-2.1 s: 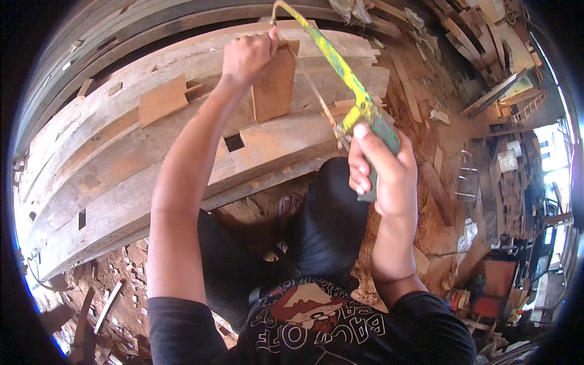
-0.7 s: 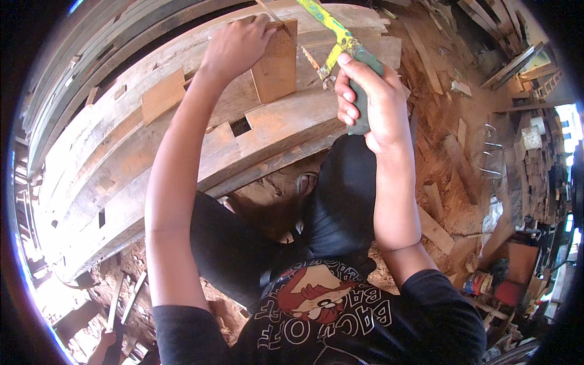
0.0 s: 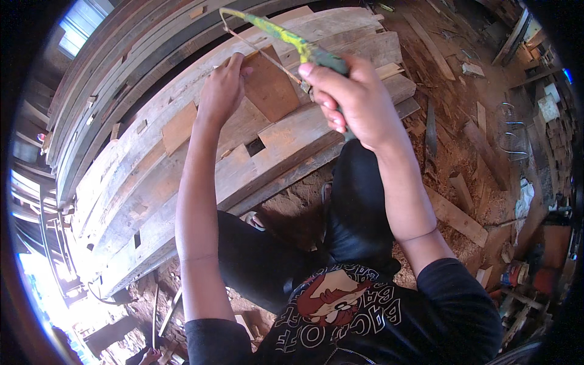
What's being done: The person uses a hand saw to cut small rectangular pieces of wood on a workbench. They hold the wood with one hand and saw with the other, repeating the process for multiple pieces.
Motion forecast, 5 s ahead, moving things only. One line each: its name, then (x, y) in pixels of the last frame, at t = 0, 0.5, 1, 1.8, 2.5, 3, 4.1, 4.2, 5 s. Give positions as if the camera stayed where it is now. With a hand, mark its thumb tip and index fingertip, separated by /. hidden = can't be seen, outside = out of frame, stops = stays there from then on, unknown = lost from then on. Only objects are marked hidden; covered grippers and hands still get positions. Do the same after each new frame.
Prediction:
yellow-green hacksaw: (294, 42) (370, 49) (367, 61) (360, 59) (336, 72) (310, 65) (294, 46) (294, 45) (281, 35)
notched brown wooden board: (271, 86) (235, 78) (276, 102) (283, 96) (284, 104) (265, 72) (259, 71) (259, 70) (260, 65)
left hand: (246, 70)/(237, 64) (209, 55)/(200, 56) (282, 85)/(272, 56) (270, 121)/(273, 101) (276, 110)/(265, 102) (254, 74)/(244, 72) (252, 65)/(240, 67) stops
right hand: (306, 67)/(326, 95) (365, 72)/(368, 90) (358, 92)/(357, 101) (362, 94)/(364, 103) (366, 119)/(366, 129) (340, 115)/(344, 123) (312, 67)/(323, 86) (312, 65)/(324, 84) (300, 49)/(312, 65)

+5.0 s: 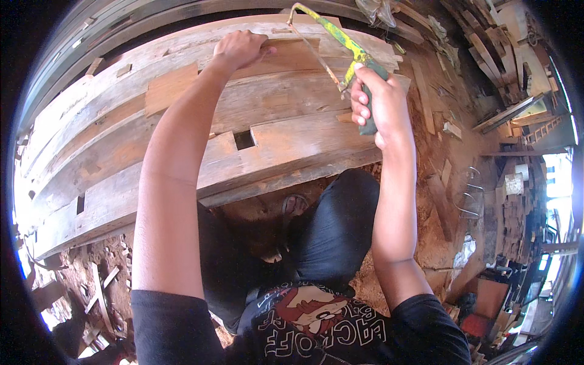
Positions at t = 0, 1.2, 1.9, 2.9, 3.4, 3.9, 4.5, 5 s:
yellow-green hacksaw: (347, 44) (339, 57) (334, 65) (305, 66) (316, 61) (343, 87) (365, 119) (416, 58)
notched brown wooden board: (281, 57) (278, 59) (274, 58) (271, 61) (273, 57) (270, 62) (272, 58) (279, 56)
right hand: (357, 67)/(360, 89) (333, 76)/(335, 93) (330, 56)/(334, 70) (307, 84)/(316, 88) (313, 75)/(321, 87) (338, 107)/(334, 122) (368, 161)/(363, 170) (427, 64)/(429, 87)

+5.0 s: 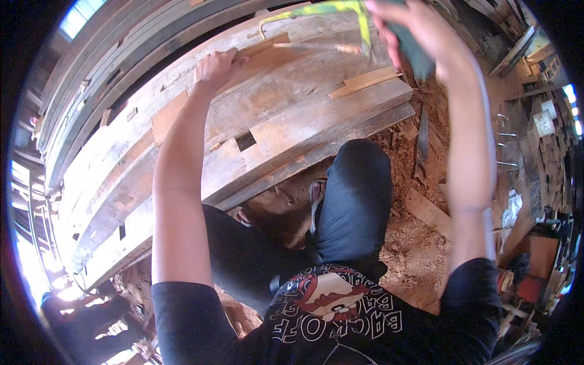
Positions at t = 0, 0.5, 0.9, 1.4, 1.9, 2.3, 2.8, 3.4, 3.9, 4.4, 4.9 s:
yellow-green hacksaw: (347, 9) outside outside (327, 56) (323, 52) stops
notched brown wooden board: (255, 58) (258, 60) (258, 59) (240, 67) (267, 88) (262, 100) (245, 92) (240, 92) (242, 95) (256, 40) (242, 26)
small wooden offcut block: hidden hidden hidden hidden hidden (300, 72) (320, 94) (302, 80) (295, 107) stops
left hand: (248, 59)/(233, 58) (253, 65)/(238, 63) (252, 63)/(239, 59) (229, 70)/(210, 62) (251, 93)/(236, 77) (246, 106)/(231, 88) (229, 100)/(211, 97) (226, 97)/(207, 99) (227, 89)/(208, 100) (210, 67)/(175, 55) (237, 23)/(233, 21)
right hand: (364, 10)/(380, 31) outside outside (340, 97)/(351, 78) (323, 48)/(317, 50) (293, 54)/(293, 64) (318, 99)/(317, 102) (311, 62)/(311, 51) (295, 55)/(285, 65) (302, 66)/(299, 62) (287, 84)/(274, 79)

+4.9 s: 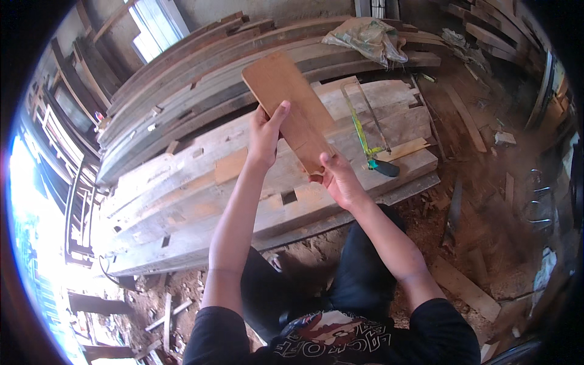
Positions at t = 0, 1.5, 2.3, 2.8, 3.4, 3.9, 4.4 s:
notched brown wooden board: (290, 108) (300, 144) (287, 153) (295, 148) (261, 151) (223, 153) (201, 145)
small wooden offcut block: (330, 174) (330, 174) (330, 174) (330, 174) (330, 177) (326, 176) (273, 184)
left hand: (286, 105)/(285, 101) (289, 146)/(279, 152) (287, 128)/(310, 138) (284, 139)/(284, 133) (244, 138)/(247, 132) (210, 141)/(209, 134) (188, 139)/(186, 137)
right hand: (320, 155)/(312, 150) (359, 266)/(395, 237) (306, 134)/(302, 138) (317, 149)/(322, 143) (333, 177)/(336, 165) (331, 175)/(338, 167) (282, 177)/(289, 167)

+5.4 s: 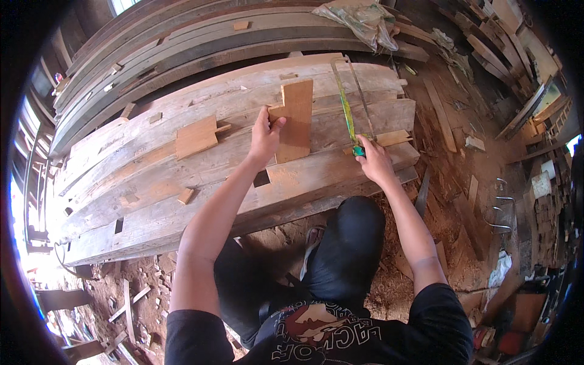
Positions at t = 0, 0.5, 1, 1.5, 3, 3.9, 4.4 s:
yellow-green hacksaw: (349, 115) (357, 107) (345, 81) (347, 81) (359, 137) (362, 115) (362, 98)
left hand: (284, 118)/(276, 115) (289, 112)/(285, 99) (291, 112)/(284, 105) (292, 116)/(287, 107) (291, 112)/(284, 103) stops
right hand: (358, 159)/(359, 136) (365, 129)/(371, 128) (371, 121)/(373, 140) (364, 120)/(366, 136) (369, 129)/(370, 156) (350, 152)/(365, 170) (365, 157)/(369, 158)

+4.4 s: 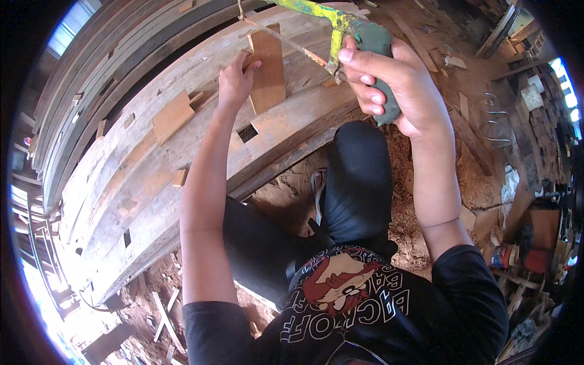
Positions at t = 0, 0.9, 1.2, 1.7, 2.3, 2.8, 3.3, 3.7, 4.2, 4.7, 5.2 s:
yellow-green hacksaw: (324, 15) (320, 48) (319, 49) (312, 42) (308, 35) (315, 30) (306, 22) (297, 24) (324, 21) (358, 50) (350, 45)
notched brown wooden board: (267, 69) (268, 71) (269, 70) (270, 70) (273, 69) (273, 70) (265, 69) (266, 68) (269, 69) (281, 72) (278, 68)
left hand: (257, 62)/(249, 56) (260, 62)/(252, 54) (262, 59)/(254, 49) (264, 58)/(256, 50) (266, 60)/(258, 51) (267, 62)/(256, 55) (258, 57)/(252, 57) (255, 59)/(251, 58) (257, 59)/(254, 58) (277, 69)/(266, 68) (271, 65)/(263, 64)
right hand: (343, 56)/(348, 59) (321, 33)/(341, 53) (320, 23)/(346, 50) (327, 29)/(342, 48) (317, 51)/(334, 66) (337, 75)/(354, 92) (329, 57)/(346, 75) (307, 52)/(329, 71) (355, 63)/(360, 78) (405, 127)/(402, 135) (400, 115)/(399, 128)

